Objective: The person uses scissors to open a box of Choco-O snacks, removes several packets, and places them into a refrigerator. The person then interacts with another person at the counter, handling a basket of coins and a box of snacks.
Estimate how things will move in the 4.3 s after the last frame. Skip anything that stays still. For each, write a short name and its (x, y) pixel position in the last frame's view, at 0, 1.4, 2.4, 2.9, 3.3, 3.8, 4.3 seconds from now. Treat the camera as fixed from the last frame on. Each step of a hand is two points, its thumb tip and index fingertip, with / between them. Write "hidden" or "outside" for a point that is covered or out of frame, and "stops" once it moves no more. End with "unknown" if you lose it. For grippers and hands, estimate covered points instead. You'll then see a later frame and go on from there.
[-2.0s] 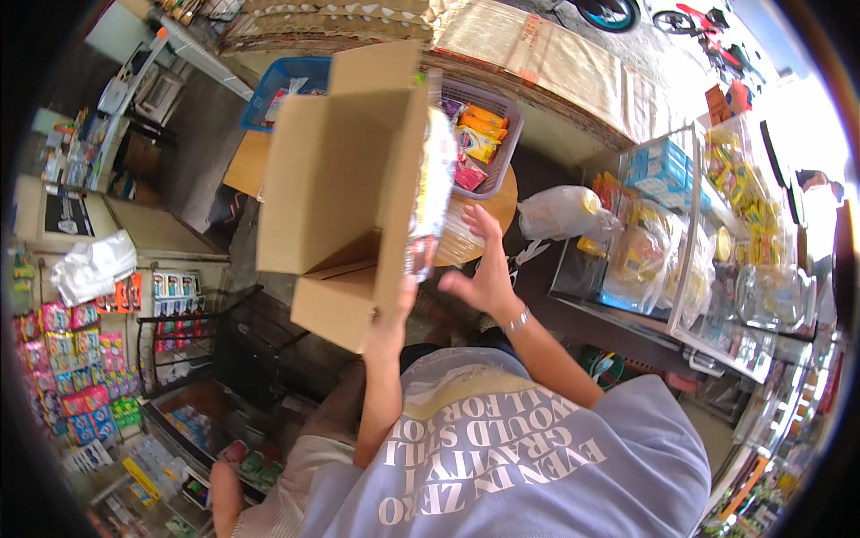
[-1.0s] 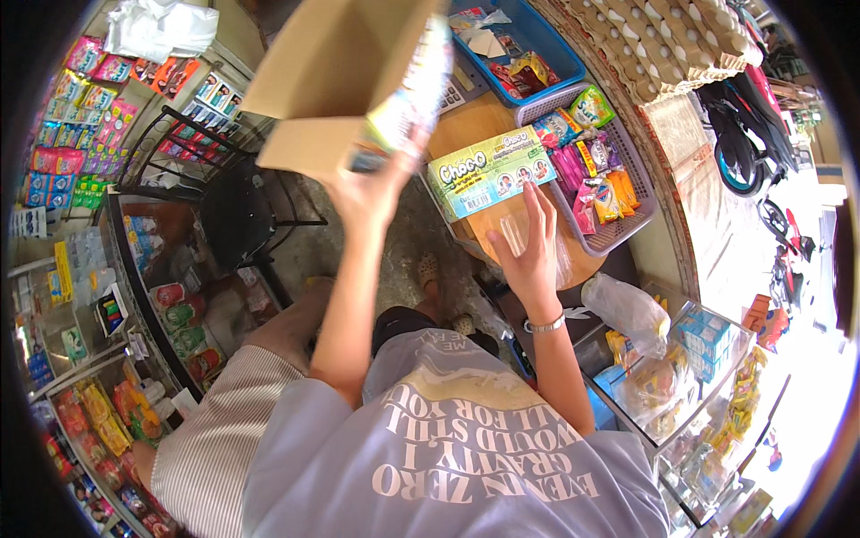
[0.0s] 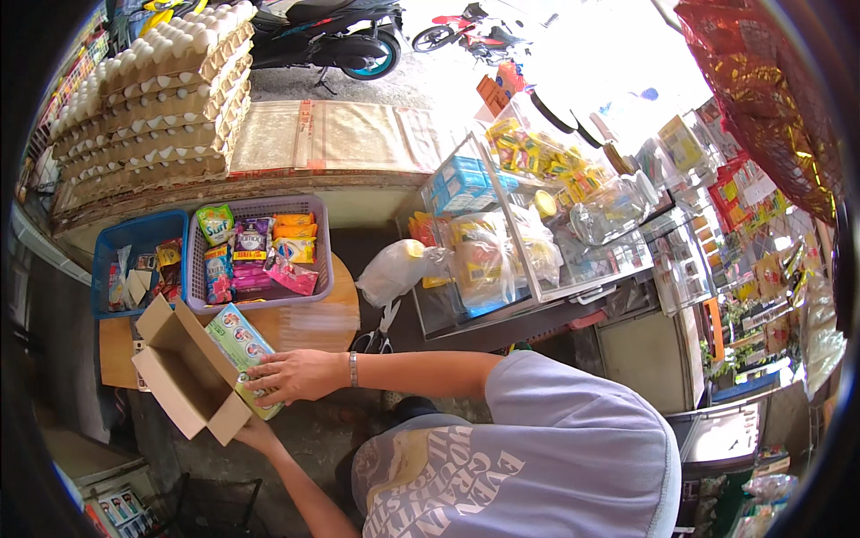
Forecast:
black-handled scissors: (382, 331) (389, 320) (391, 371) (365, 380) (365, 381) (361, 368) (355, 366)
left hand: (245, 401)/(223, 402) (308, 358)/(274, 394) (291, 402)/(271, 388) (279, 393)/(247, 378) (282, 393)/(249, 379) (286, 399)/(249, 379) (286, 402)/(250, 379)
right hand: (289, 404)/(259, 404) (372, 333)/(400, 322) (402, 389)/(413, 367) (379, 392)/(385, 362) (380, 395)/(386, 364) (379, 382)/(376, 350) (379, 378)/(369, 345)

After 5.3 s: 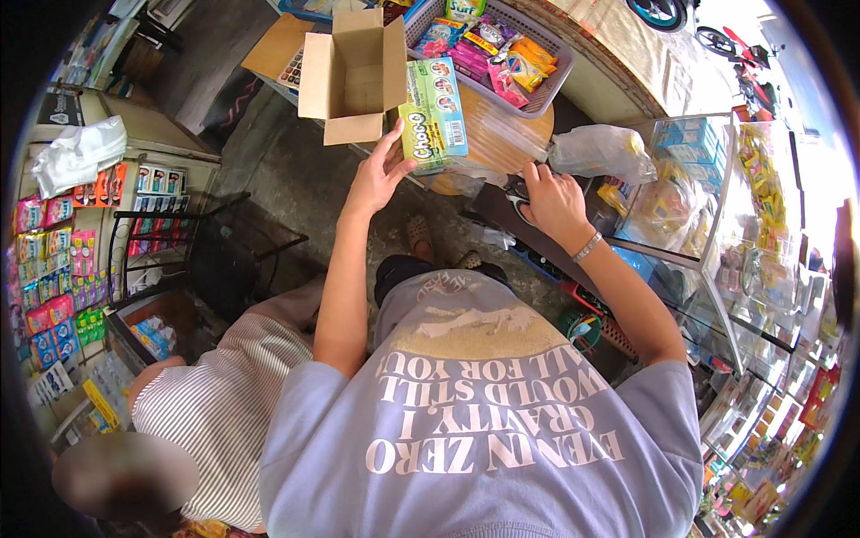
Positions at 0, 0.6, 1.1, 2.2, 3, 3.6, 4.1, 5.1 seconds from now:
black-handled scissors: (505, 183) (505, 179) (503, 192) (512, 195) (499, 172) (478, 194) stops
left hand: (417, 162)/(403, 122) (416, 162)/(402, 123) (415, 166)/(401, 131) (426, 168)/(414, 136) (407, 150)/(399, 123) (379, 138)/(388, 122) (377, 140)/(388, 124) (405, 156)/(402, 134)
right hand: (522, 205)/(533, 176) (526, 200)/(532, 171) (524, 211)/(532, 180) (527, 219)/(540, 187) (511, 189)/(525, 158) (485, 221)/(509, 197) (483, 215)/(516, 192) (490, 218)/(514, 203)

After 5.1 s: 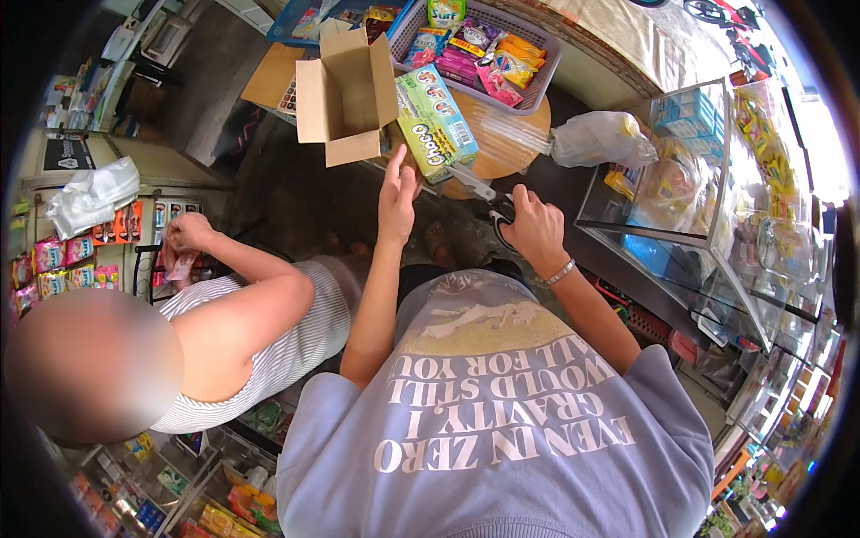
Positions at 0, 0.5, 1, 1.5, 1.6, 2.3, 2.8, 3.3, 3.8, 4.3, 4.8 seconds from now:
black-handled scissors: (488, 195) (489, 194) (495, 193) (534, 195) (536, 195) (513, 228) (488, 225) (476, 216) (472, 208) (472, 201) (465, 187)
left hand: (408, 168)/(403, 147) (432, 175)/(411, 149) (441, 170)/(426, 142) (450, 162)/(436, 132) (449, 161)/(435, 132) (445, 179)/(439, 172) (446, 181)/(443, 175) (447, 181)/(445, 178) (446, 179)/(435, 165) (444, 171)/(440, 163) (443, 170)/(438, 166)
right hand: (498, 219)/(520, 202) (503, 218)/(518, 195) (511, 219)/(525, 198) (527, 217)/(557, 216) (526, 218)/(558, 220) (508, 250)/(519, 256) (480, 241)/(499, 256) (466, 235)/(486, 249) (461, 230)/(488, 249) (458, 219)/(488, 237) (452, 203)/(476, 216)

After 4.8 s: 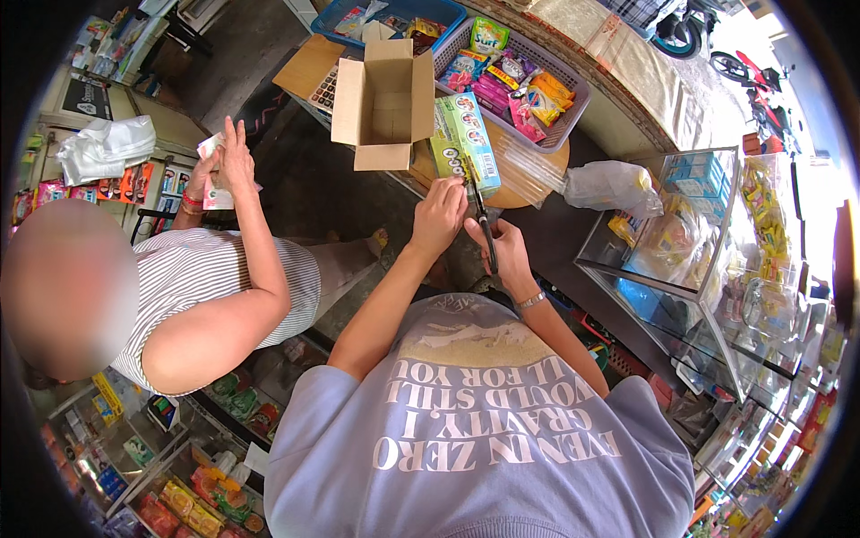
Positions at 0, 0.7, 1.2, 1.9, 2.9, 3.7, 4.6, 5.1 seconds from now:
green Choco-O snack box: (464, 145) (467, 145) (464, 142) (438, 141) (457, 110) (458, 150) (445, 192) (438, 191)
black-handled scissors: (481, 213) (479, 202) (475, 192) (476, 216) (472, 193) (533, 240) (517, 197) (530, 173)
left hand: (464, 193)/(461, 189) (464, 196)/(459, 191) (461, 194)/(454, 193) (465, 196)/(464, 184) (452, 190)/(444, 175) (442, 192)/(425, 163) (393, 220)/(400, 192) (391, 198)/(380, 197)
right hand: (467, 225)/(487, 241) (466, 212)/(484, 231) (461, 187)/(477, 214) (469, 174)/(470, 191) (464, 170)/(471, 195) (519, 258)/(527, 272) (510, 217)/(530, 209) (519, 192)/(537, 186)

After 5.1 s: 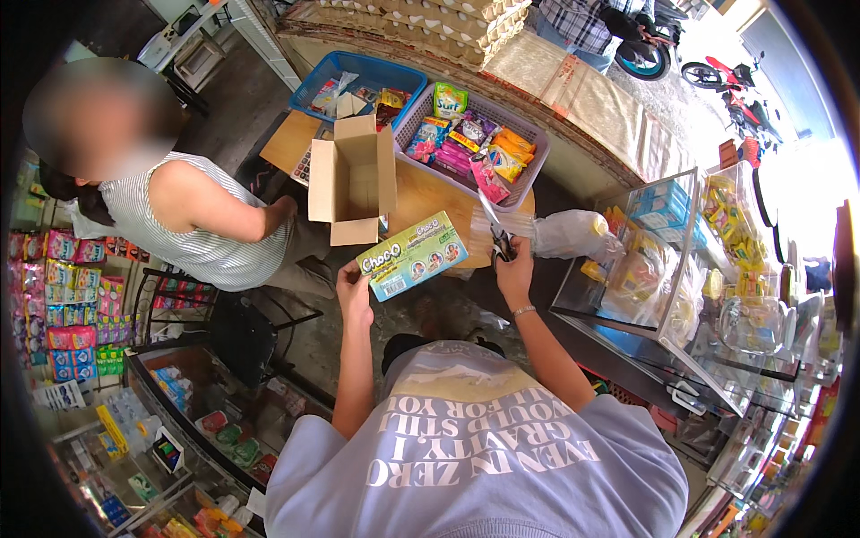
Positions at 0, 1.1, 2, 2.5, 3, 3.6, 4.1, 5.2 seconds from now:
green Choco-O snack box: (411, 256) (445, 248) (442, 229) (447, 232) stops
black-handled scissors: (497, 230) (480, 295) (486, 312) (489, 318) (489, 321) stops
left hand: (369, 265)/(359, 264) (436, 213)/(425, 199) (464, 206)/(438, 169) (460, 190)/(442, 182) (454, 214)/(446, 208) (452, 214)/(451, 217) stops
right hand: (488, 250)/(505, 242) (456, 302)/(470, 304) (487, 333)/(513, 322) (482, 337)/(512, 328) (474, 343)/(507, 341) (481, 345)/(515, 340) stops

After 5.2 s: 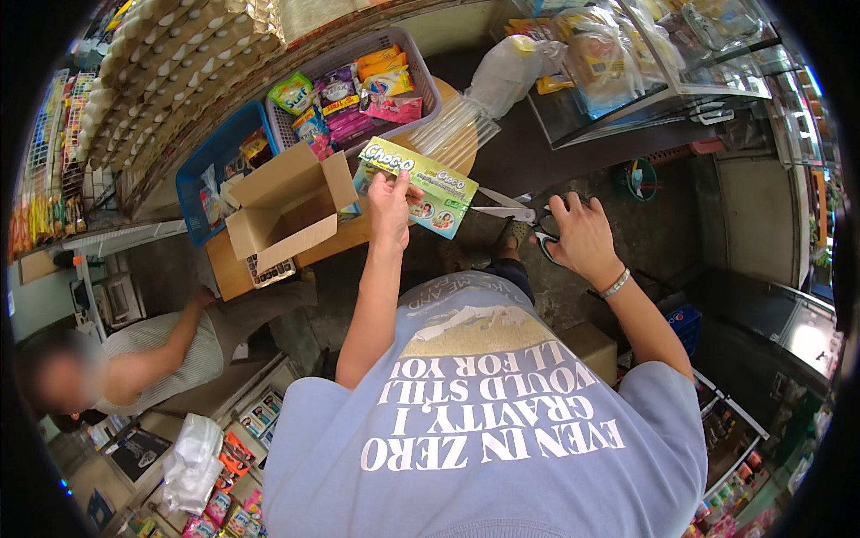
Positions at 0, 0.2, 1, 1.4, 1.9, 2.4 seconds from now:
black-handled scissors: (527, 214) (525, 205) (523, 194) (520, 203) (521, 198) (519, 187)
left hand: (405, 169)/(407, 171) (402, 168)/(406, 171) (402, 172)/(404, 169) (421, 172)/(423, 179) (419, 173)/(422, 178) (417, 166)/(420, 168)
right hand: (542, 238)/(557, 206) (546, 233)/(553, 198) (539, 215)/(547, 184) (536, 222)/(547, 193) (536, 222)/(547, 184) (541, 206)/(550, 175)

